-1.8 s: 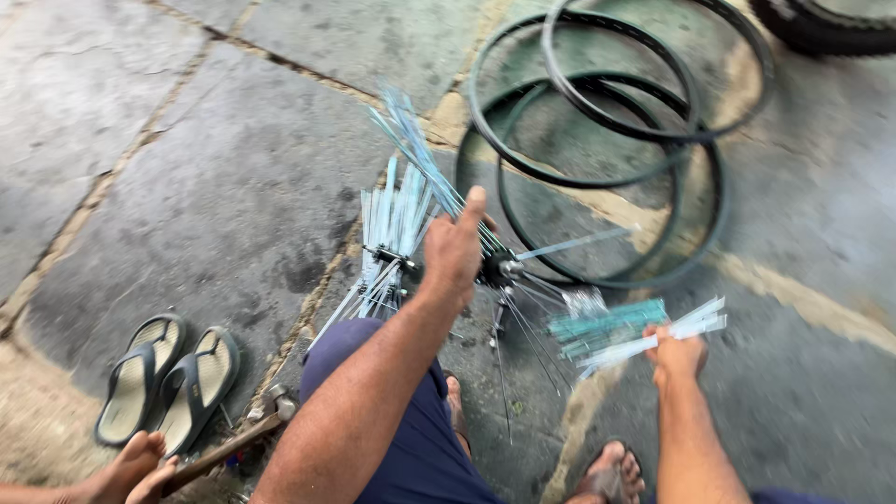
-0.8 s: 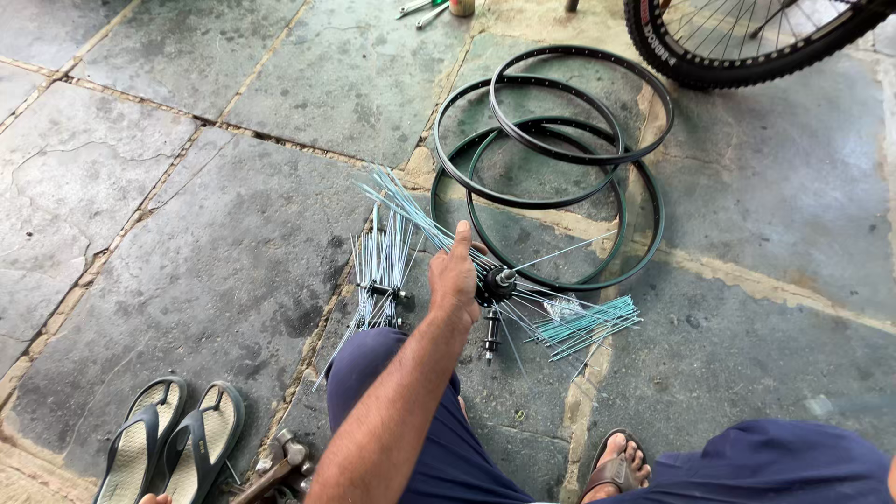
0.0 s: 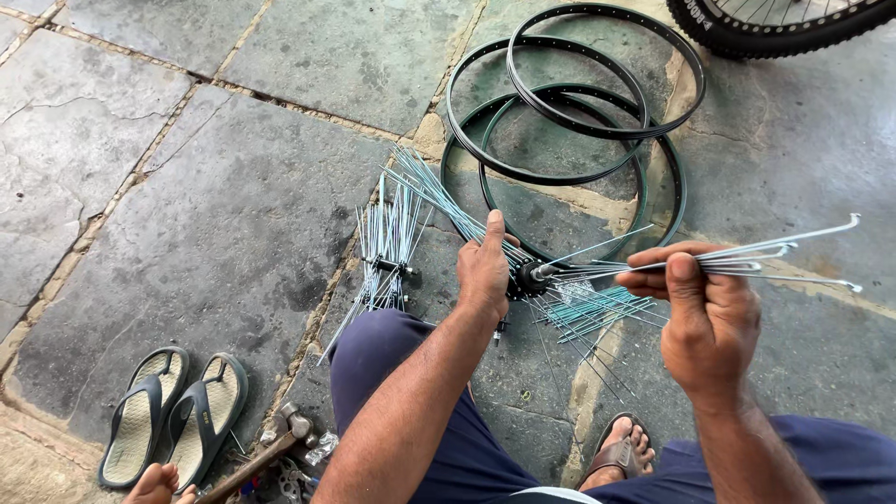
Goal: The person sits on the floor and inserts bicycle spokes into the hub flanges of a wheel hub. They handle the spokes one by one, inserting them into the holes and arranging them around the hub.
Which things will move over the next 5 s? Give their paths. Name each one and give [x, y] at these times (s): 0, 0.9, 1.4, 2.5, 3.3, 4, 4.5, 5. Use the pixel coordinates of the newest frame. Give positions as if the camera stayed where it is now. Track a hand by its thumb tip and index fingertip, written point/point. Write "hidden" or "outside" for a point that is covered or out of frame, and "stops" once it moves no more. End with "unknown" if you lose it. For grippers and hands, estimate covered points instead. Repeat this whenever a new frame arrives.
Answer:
black wheel hub laced with spokes: [526, 277] [524, 274] [525, 275] [528, 262] stops
bunch of silver spokes: [714, 262] [628, 261] [599, 272] [646, 278] [590, 271] [724, 261] [706, 258] [706, 232]
right hand: [680, 259]/[659, 256] [600, 255]/[598, 236] [579, 268]/[572, 251] [607, 267]/[591, 272] [574, 253]/[576, 244] [733, 253]/[693, 261] [709, 247]/[676, 259] [718, 208]/[678, 230]

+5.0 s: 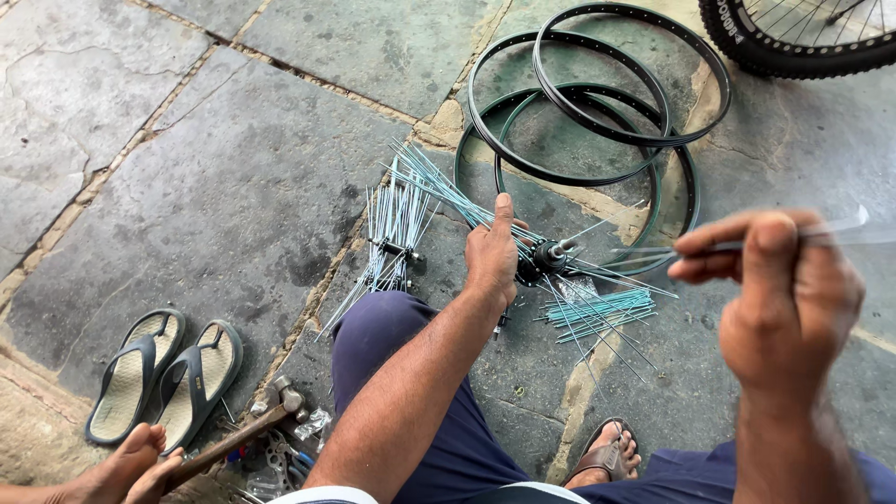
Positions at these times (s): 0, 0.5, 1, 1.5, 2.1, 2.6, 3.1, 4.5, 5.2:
black wheel hub laced with spokes: [543, 259] [543, 259] [541, 261] [542, 256] [542, 256] [540, 255] [536, 256] [538, 313] [411, 241]
bunch of silver spokes: [742, 245] [721, 268] [660, 240] [675, 266] [649, 268] [621, 272] hidden hidden hidden
left hand: [500, 198]/[522, 229] [499, 199]/[521, 230] [501, 199]/[522, 231] [498, 195]/[522, 226] [495, 194]/[519, 224] [492, 196]/[517, 225] [492, 197]/[514, 226] [569, 223]/[562, 251] [407, 203]/[390, 202]
right hand: [759, 221]/[711, 241] [739, 253]/[699, 264] [635, 238]/[624, 252] [654, 257]/[620, 268] [625, 261]/[597, 266] [564, 283]/[579, 256] [585, 310]/[612, 264] [508, 362]/[549, 264] [389, 360]/[389, 353]

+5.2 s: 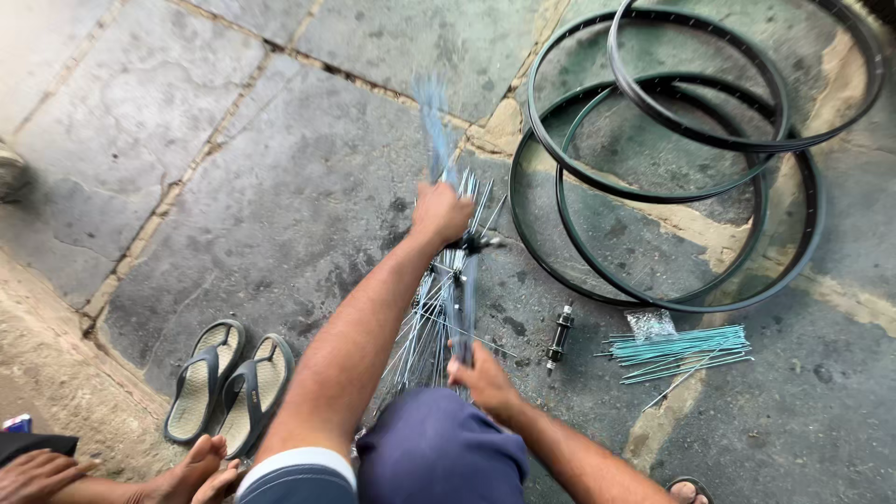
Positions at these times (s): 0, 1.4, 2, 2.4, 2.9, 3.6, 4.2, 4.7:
black wheel hub laced with spokes: [469, 245] [438, 279] [446, 279] stops
bare black wheel hub: [560, 336] [560, 336] [574, 325] [557, 340] [623, 299] [718, 409] [665, 345] [667, 355]
single silver spoke: hidden [473, 390] [735, 386] [740, 365] [781, 340] [745, 352] outside outside
left hand: [467, 199]/[449, 197] [449, 283]/[422, 256] [549, 385]/[573, 354] [529, 357]/[537, 345] [569, 272]/[568, 255] [719, 362]/[703, 336] [650, 287]/[656, 269] [656, 295]/[658, 275]
right hand: [449, 367]/[449, 358] [506, 418]/[507, 415] [711, 423]/[714, 412] [710, 390]/[715, 383] [705, 383]/[701, 372] [667, 397]/[664, 381] outside outside

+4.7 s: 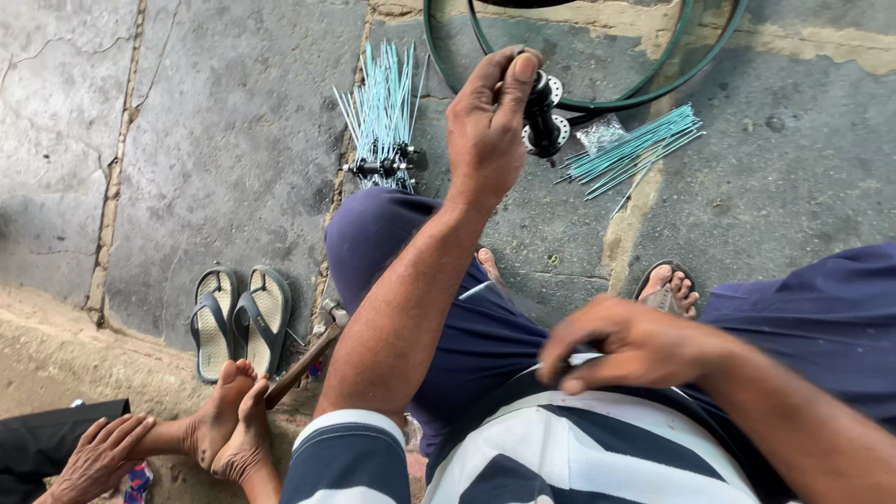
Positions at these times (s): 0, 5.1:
bare black wheel hub: [540, 115] [557, 92]
left hand: [528, 67]/[536, 52] [544, 38]/[543, 40]

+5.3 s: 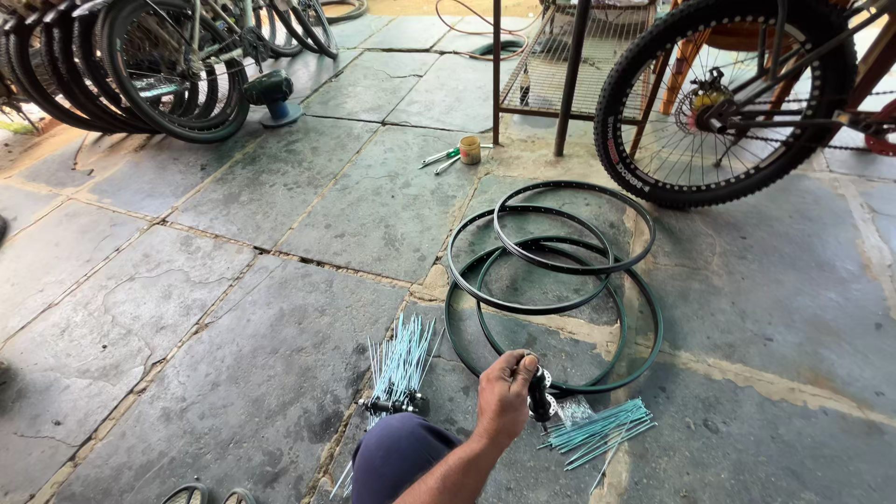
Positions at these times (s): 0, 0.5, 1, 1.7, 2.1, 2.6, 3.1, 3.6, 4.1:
bare black wheel hub: [539, 395] [534, 391] [533, 388] [535, 386] [541, 388] [547, 383] [551, 384] [540, 377] [542, 377]
single silver spoke: hidden hidden hidden hidden [651, 424] [683, 318] [618, 314] [557, 408] [556, 427]
left hand: [532, 356]/[530, 356] [529, 355]/[528, 356] [529, 355]/[528, 356] [535, 360]/[534, 351] [545, 366]/[544, 358] [552, 363]/[555, 355] [557, 370]/[557, 358] [547, 363]/[550, 352] [546, 364]/[552, 353]

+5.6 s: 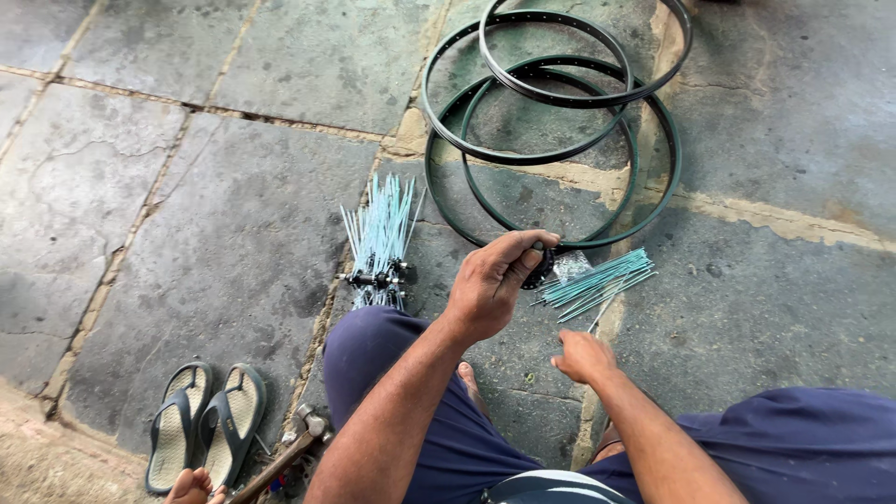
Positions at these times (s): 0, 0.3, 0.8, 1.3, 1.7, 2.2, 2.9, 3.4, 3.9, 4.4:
bare black wheel hub: [536, 263] [537, 263] [540, 245] [535, 242] [535, 256] [540, 268] [543, 274] stops
bunch of silver spokes: hidden hidden hidden [603, 305] [610, 276] [669, 290] [670, 291] [695, 269] [650, 271] [645, 267]
left hand: [539, 255]/[551, 238] [537, 257]/[546, 239] [541, 244]/[544, 228] [536, 238]/[540, 224] [538, 245]/[542, 231] [547, 258]/[557, 243] [549, 263]/[559, 249] [552, 264]/[564, 250] stops
right hand: [554, 363]/[564, 341] [599, 304]/[610, 293] [587, 281]/[618, 301] [602, 285]/[603, 290] [603, 265]/[597, 272] [659, 290]/[640, 293] [657, 288]/[641, 293] [670, 268]/[641, 271] [617, 270]/[602, 272] [610, 270]/[599, 272]

